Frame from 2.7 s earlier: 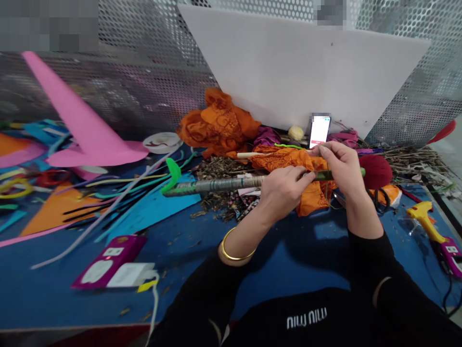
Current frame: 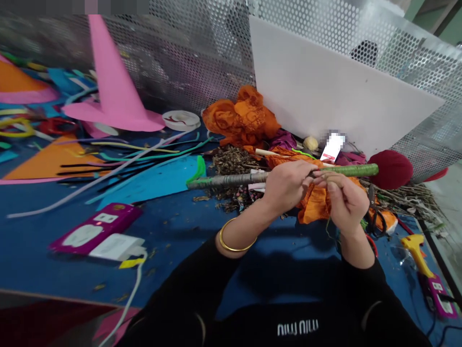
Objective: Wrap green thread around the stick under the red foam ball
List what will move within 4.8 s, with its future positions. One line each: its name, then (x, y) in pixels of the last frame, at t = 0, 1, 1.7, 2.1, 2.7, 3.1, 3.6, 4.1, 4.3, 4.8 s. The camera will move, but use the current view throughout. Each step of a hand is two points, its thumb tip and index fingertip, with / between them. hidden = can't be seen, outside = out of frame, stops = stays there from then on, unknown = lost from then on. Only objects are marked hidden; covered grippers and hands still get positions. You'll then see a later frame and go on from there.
stick with red foam ball: (292, 175) (297, 181) (286, 167) (289, 170) (289, 169) (300, 176) (303, 177) (307, 182) (307, 181) (302, 187)
green thread: (326, 181) (334, 171) (366, 167) (349, 170) (314, 174) (329, 181) (315, 186) (313, 188) (311, 188) (335, 173)
left hand: (312, 176)/(316, 173) (322, 184)/(323, 184) (299, 171)/(311, 166) (304, 172)/(315, 160) (306, 171)/(315, 159) (314, 176)/(321, 168) (315, 176)/(319, 170) (315, 182)/(319, 178) (314, 184)/(319, 180) (319, 189)/(320, 186)
right hand: (328, 186)/(315, 189) (336, 166)/(329, 171) (411, 165)/(406, 173) (366, 166)/(364, 168) (314, 179)/(309, 188) (339, 185)/(324, 195) (312, 191)/(318, 210) (306, 195)/(309, 211) (308, 193)/(308, 207) (338, 165)/(325, 175)

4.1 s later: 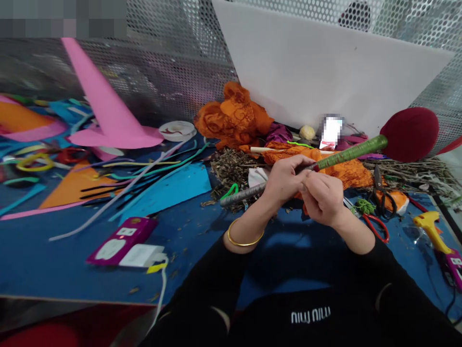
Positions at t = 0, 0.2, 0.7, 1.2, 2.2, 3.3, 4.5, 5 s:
stick with red foam ball: (303, 172) (304, 171) (300, 178) (299, 179) (279, 163) (278, 160) (294, 163) (293, 167)
green thread: (306, 177) (305, 178) (329, 158) (328, 159) hidden hidden (322, 165) (329, 156)
left hand: (311, 171)/(316, 166) (311, 173)/(317, 168) (318, 177)/(319, 174) (316, 180)/(321, 175) (298, 162)/(307, 154) (291, 160)/(302, 149) (306, 162)/(313, 155) (306, 166)/(312, 161)
right hand: (300, 186)/(305, 202) (302, 184)/(305, 198) (331, 149)/(320, 162) (327, 149)/(320, 156) unknown

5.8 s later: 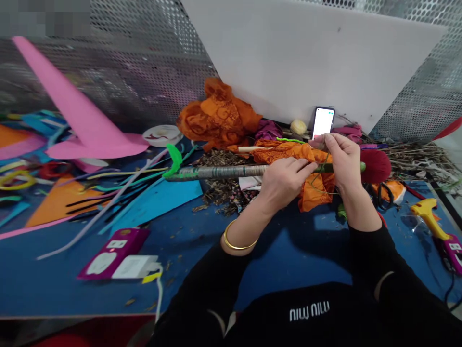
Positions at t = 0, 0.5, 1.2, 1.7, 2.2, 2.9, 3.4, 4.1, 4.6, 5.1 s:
stick with red foam ball: (282, 170) (266, 158) (266, 161) (272, 156) (279, 158) (282, 162) (283, 170) (275, 167) (256, 156) (273, 162)
green thread: (323, 147) (339, 136) (316, 148) (298, 157) (300, 161) (305, 153) (314, 151) (322, 149) (343, 139) (332, 146)
left hand: (308, 169)/(316, 164) (285, 157)/(295, 148) (288, 163)/(298, 152) (283, 156)/(292, 141) (288, 155)/(295, 144) (294, 161)/(300, 156) (299, 169)/(307, 166) (299, 165)/(308, 160) (276, 155)/(287, 146) (287, 163)/(296, 150)
right hand: (323, 132)/(316, 141) (375, 126)/(371, 139) unknown

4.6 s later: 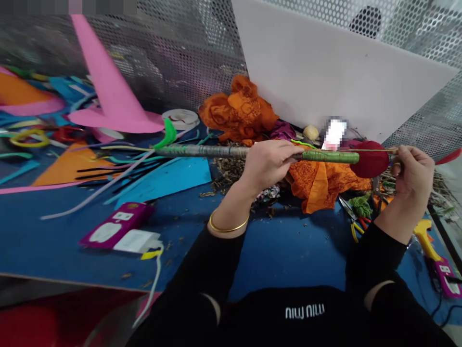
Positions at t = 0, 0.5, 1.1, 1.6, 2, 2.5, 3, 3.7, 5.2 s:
stick with red foam ball: (274, 153) (292, 161) (292, 154) (305, 158) (302, 158) (309, 157) stops
green thread: (354, 150) (343, 155) (319, 161) (332, 164) (334, 157) (343, 154) (336, 159) (340, 154) (339, 156)
left hand: (292, 156)/(303, 149) (304, 164)/(314, 153) (302, 154)/(312, 144) (311, 159)/(313, 142) (309, 157)/(312, 138) (317, 170)/(312, 152) (327, 166)/(326, 149) (324, 166)/(320, 149) (313, 160)/(315, 158)
right hand: (397, 147)/(395, 151) (349, 143)/(346, 139) (327, 171)/(314, 176) (344, 149)/(340, 168) (342, 143)/(337, 158) (353, 146)/(346, 150) (342, 153)/(335, 153) (349, 147)/(342, 148) (351, 146)/(342, 157)

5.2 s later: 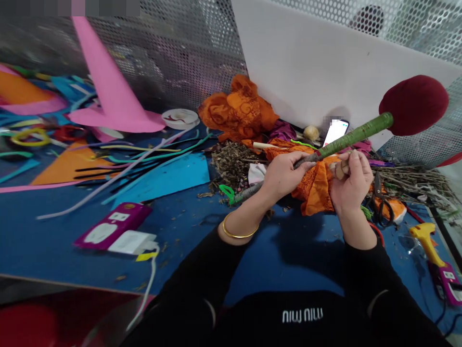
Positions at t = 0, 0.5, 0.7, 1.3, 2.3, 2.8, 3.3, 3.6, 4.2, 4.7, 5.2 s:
stick with red foam ball: (307, 161) (309, 173) (308, 177) (295, 177) (292, 170) (271, 154) (290, 163) (289, 155) (300, 160) (302, 166) (300, 173)
green thread: (339, 158) (341, 164) (345, 160) (336, 161) (345, 160) (359, 150) (347, 157) (312, 161) (331, 161) (333, 163) (339, 154)
left hand: (313, 162)/(315, 159) (319, 175)/(317, 174) (318, 179)/(314, 177) (312, 181)/(311, 181) (309, 170)/(321, 168) (288, 157)/(301, 149) (305, 165)/(316, 151) (298, 156)/(310, 140) (309, 161)/(316, 155) (310, 164)/(314, 156) (314, 174)/(317, 169)
right hand: (352, 148)/(342, 160) (347, 156)/(339, 162) (352, 147)/(345, 151) (337, 147)/(333, 151) (350, 151)/(346, 160) (406, 146)/(407, 146) (359, 146)/(359, 147) (306, 166)/(307, 173) (348, 152)/(340, 178) (342, 157)/(329, 177) (343, 148)/(329, 159)

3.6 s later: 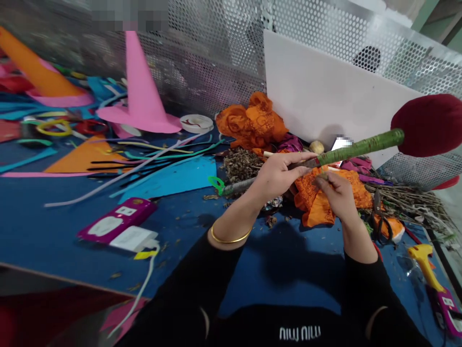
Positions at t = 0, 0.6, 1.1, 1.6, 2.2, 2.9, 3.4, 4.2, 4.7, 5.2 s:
stick with red foam ball: (300, 167) (308, 172) (308, 177) (305, 184) (306, 185) (283, 167) (303, 177) (303, 169) (315, 175) (308, 179)
green thread: (320, 173) (339, 175) (341, 177) (345, 169) (339, 174) (364, 172) (351, 176) (337, 177) (342, 177) (345, 170)
left hand: (308, 169)/(319, 155) (316, 174)/(322, 169) (316, 177)/(320, 170) (319, 187)/(321, 181) (322, 186)/(327, 184) (296, 170)/(308, 163) (313, 180)/(322, 169) (314, 170)/(319, 161) (318, 177)/(323, 169) (316, 180)/(320, 175)
right hand: (314, 178)/(314, 185) (355, 169)/(345, 191) (350, 172)/(336, 189) (349, 164)/(336, 173) (338, 166)/(328, 173) (396, 173)/(396, 177) (372, 168)/(371, 175) (350, 183)/(329, 191) (353, 169)/(342, 186) (351, 170)/(336, 180)

